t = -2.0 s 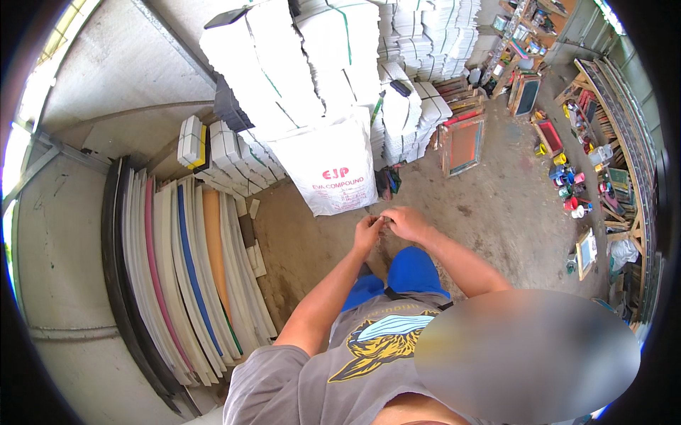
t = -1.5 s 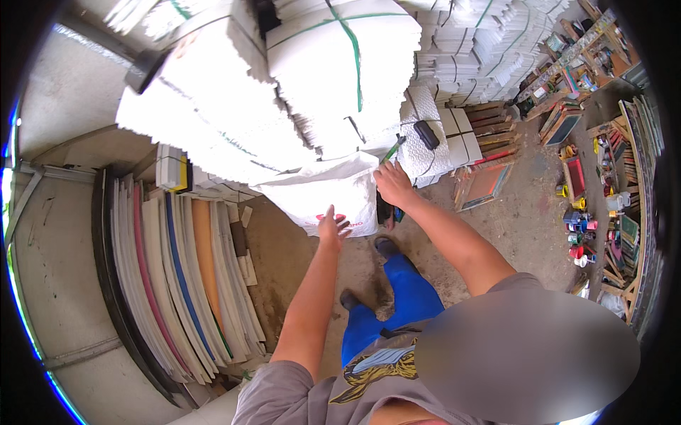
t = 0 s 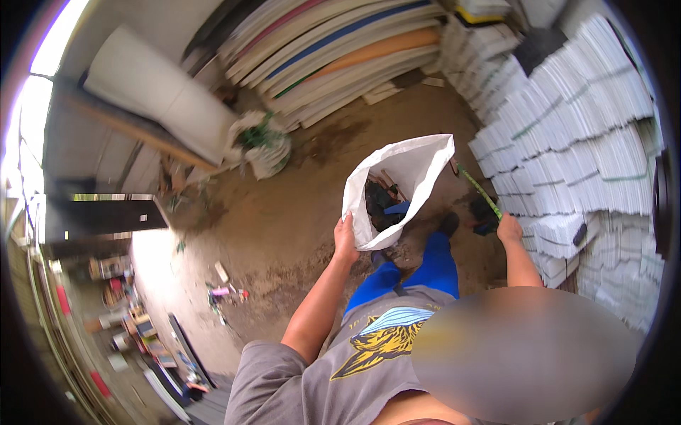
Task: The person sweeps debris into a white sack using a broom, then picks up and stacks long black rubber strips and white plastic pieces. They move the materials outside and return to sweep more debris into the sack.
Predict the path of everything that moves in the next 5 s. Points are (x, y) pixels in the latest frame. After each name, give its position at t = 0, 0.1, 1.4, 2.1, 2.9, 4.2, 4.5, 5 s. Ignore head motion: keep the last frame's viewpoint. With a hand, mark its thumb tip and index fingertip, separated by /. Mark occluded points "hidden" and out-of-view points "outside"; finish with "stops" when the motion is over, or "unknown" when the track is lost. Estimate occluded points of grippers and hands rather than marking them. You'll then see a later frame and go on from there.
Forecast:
white woven sack: (394, 189) (362, 201) (248, 277) (236, 283) (248, 318) (210, 312) (214, 318) (215, 321)
broom with green handle: (476, 187) (448, 179) (297, 143) (262, 200) (244, 209) (206, 234) (226, 208) (198, 238)
left hand: (347, 212)/(354, 211) (316, 235)/(324, 231) (230, 312)/(237, 307) (218, 321)/(225, 319) (228, 346)/(237, 345) (195, 344)/(201, 340) (197, 347)/(203, 342) (200, 345)/(207, 340)
right hand: (504, 221)/(506, 219) (482, 220)/(485, 219) (323, 160)/(327, 161) (280, 214)/(286, 212) (260, 219)/(265, 215) (222, 239)/(225, 232) (238, 228)/(243, 224) (213, 242)/(217, 239)

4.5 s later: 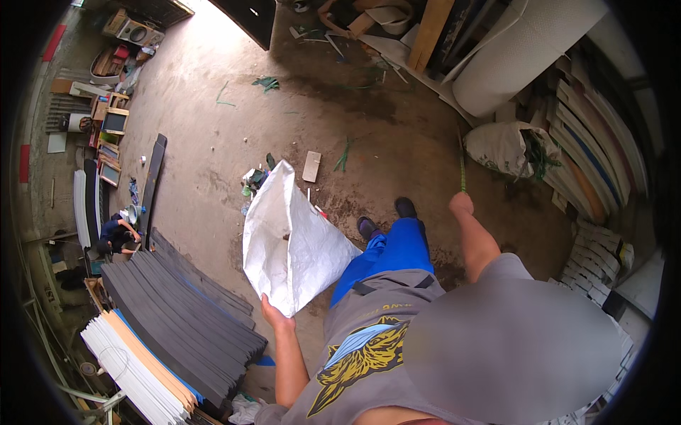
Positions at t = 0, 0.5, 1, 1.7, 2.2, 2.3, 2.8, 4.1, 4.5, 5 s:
white woven sack: (291, 242) (281, 244) (292, 222) (304, 189) (316, 188) (314, 192) hidden (324, 180) (311, 190) (308, 201)
broom with green handle: (462, 165) (398, 150) (440, 100) (412, 71) (405, 60) (398, 56) (383, 48) (411, 58) (377, 78) (377, 103)
short white flat strip: hidden hidden hidden hidden (382, 60) (382, 60) (382, 60) (382, 60) (358, 107) (329, 157)
crumpled pale plastic scrap: hidden hidden hidden (369, 42) (340, 67) (339, 70) (339, 70) (339, 70) (335, 75) (323, 90)
left hand: (263, 294)/(269, 285) (263, 287)/(271, 278) (266, 282)/(273, 274) (281, 263)/(290, 255) (293, 260)/(302, 253) (293, 261)/(302, 253) unknown
right hand: (456, 198)/(458, 197) (428, 186)/(429, 184) (451, 122)/(453, 123) (432, 91)/(433, 92) (428, 76)/(427, 78) (418, 71)/(418, 74) (407, 61)/(408, 63) (435, 77)/(434, 78) (421, 99)/(421, 102) (399, 126)/(399, 128)

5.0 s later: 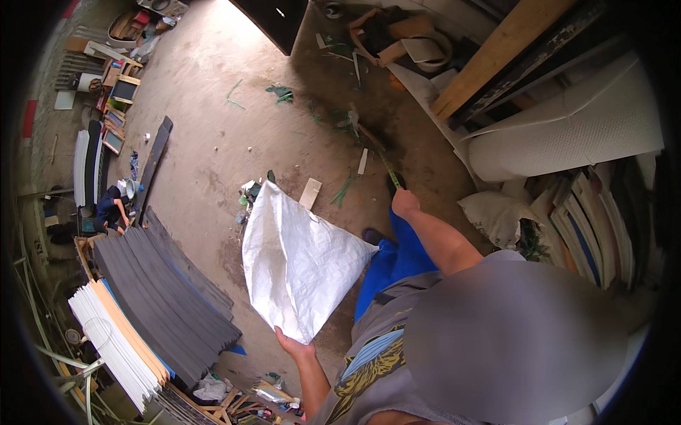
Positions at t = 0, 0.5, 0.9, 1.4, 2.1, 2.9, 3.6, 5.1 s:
white woven sack: (299, 259) (293, 275) (289, 286) (294, 280) (290, 261) (291, 204) (306, 194) (305, 188)
broom with green handle: (386, 165) (414, 179) (361, 201) (395, 194) (363, 143) (345, 69) (330, 29) (326, 39)
crumpled pale plastic scrap: (349, 120) (349, 120) (349, 120) (349, 120) (330, 121) (336, 125) stops
right hand: (401, 196)/(402, 195) (418, 213)/(422, 209) (390, 233)/(390, 228) (410, 227)/(411, 223) (411, 173)/(409, 167) (388, 91)/(387, 86) (349, 42)/(352, 43) (365, 42)/(366, 41)

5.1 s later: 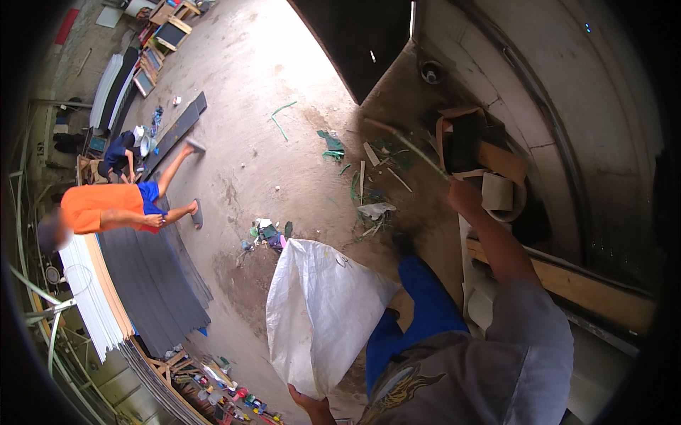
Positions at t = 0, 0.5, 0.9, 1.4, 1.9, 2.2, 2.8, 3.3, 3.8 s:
white woven sack: (321, 310) (312, 322) (278, 321) (224, 298) (212, 259) (212, 255) (206, 234) (214, 233) (250, 280)
broom with green handle: (415, 150) (401, 144) (389, 157) (367, 187) (276, 136) (277, 122) (329, 145) (380, 205) (432, 162)
clump of green strapping: (332, 145) (332, 145) (332, 145) (332, 145) (332, 145) (332, 145) (332, 145) (380, 182) (389, 194)
bent thin green strap: (278, 118) (278, 118) (278, 118) (278, 118) (278, 118) (282, 122) (352, 189) stops
left hand: (288, 385)/(296, 369) (281, 393)/(286, 377) (259, 385)/(261, 368) (221, 349)/(224, 333) (195, 321)/(203, 310) (178, 314)/(190, 307) (169, 284)/(182, 278) (172, 293)/(180, 282) (196, 343)/(201, 321)
right hand: (452, 186)/(454, 180) (428, 173)/(430, 172) (440, 187)/(435, 179) (419, 210)/(421, 203) (314, 156)/(318, 154) (300, 145)/(299, 142) (357, 186)/(356, 177) (401, 246)/(402, 234) (453, 204)/(456, 192)

